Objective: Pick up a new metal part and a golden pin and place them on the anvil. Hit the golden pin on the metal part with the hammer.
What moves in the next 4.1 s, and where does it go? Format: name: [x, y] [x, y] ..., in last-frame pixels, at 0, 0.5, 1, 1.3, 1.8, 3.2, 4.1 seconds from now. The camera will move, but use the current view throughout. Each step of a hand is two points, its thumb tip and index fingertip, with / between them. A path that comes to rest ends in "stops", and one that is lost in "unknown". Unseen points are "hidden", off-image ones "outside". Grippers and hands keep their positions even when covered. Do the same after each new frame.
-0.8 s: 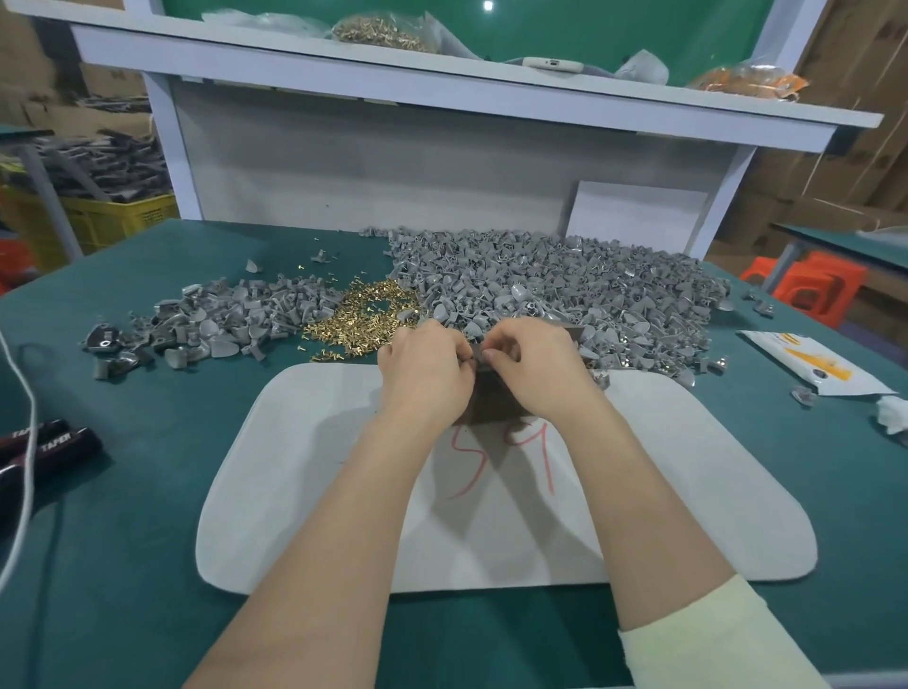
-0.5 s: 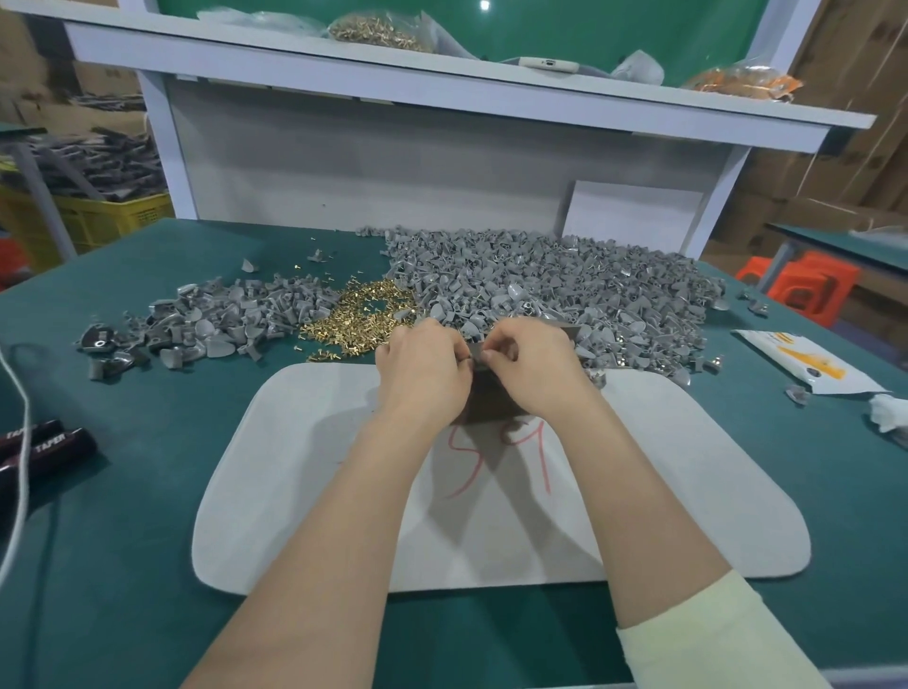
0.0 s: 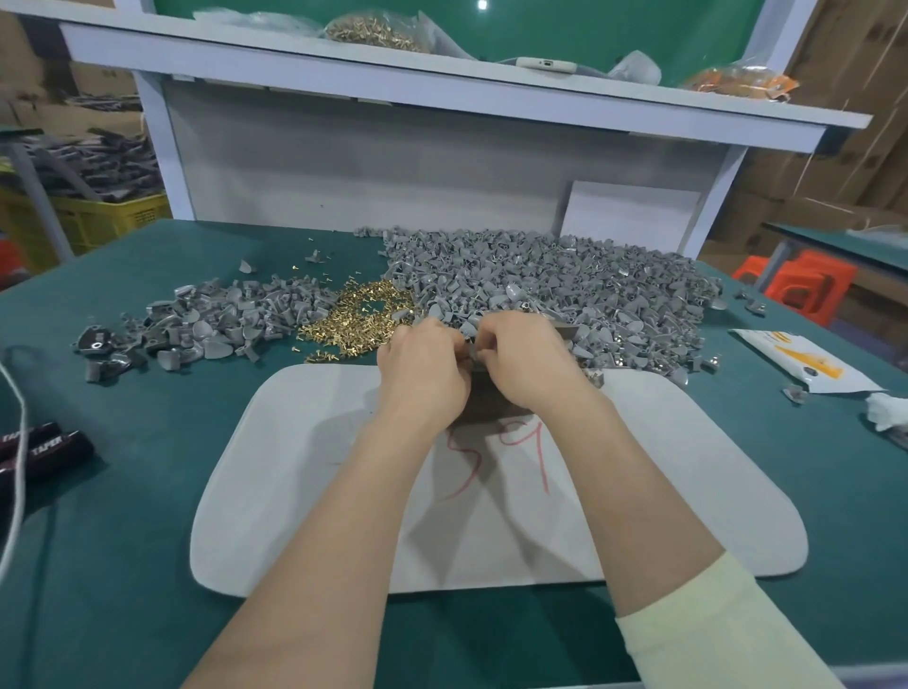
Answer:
wooden-handled hammer: [566, 334] [566, 334] [566, 334] [566, 334] [590, 401] [597, 375] [558, 359]
small gray metal part: [470, 358] [474, 358] [471, 355] [471, 357] [475, 359] [443, 358] [479, 348]
left hand: [458, 350]/[464, 354] [461, 349]/[466, 352] [454, 351]/[462, 355] [453, 354]/[461, 358] [468, 353]/[464, 358] [436, 352]/[436, 365] [468, 338]/[470, 344]
right hand: [488, 347]/[475, 349] [484, 348]/[476, 349] [487, 345]/[476, 344] [492, 351]/[475, 345] [560, 344]/[588, 390] [518, 332]/[494, 288] [528, 323]/[538, 313]

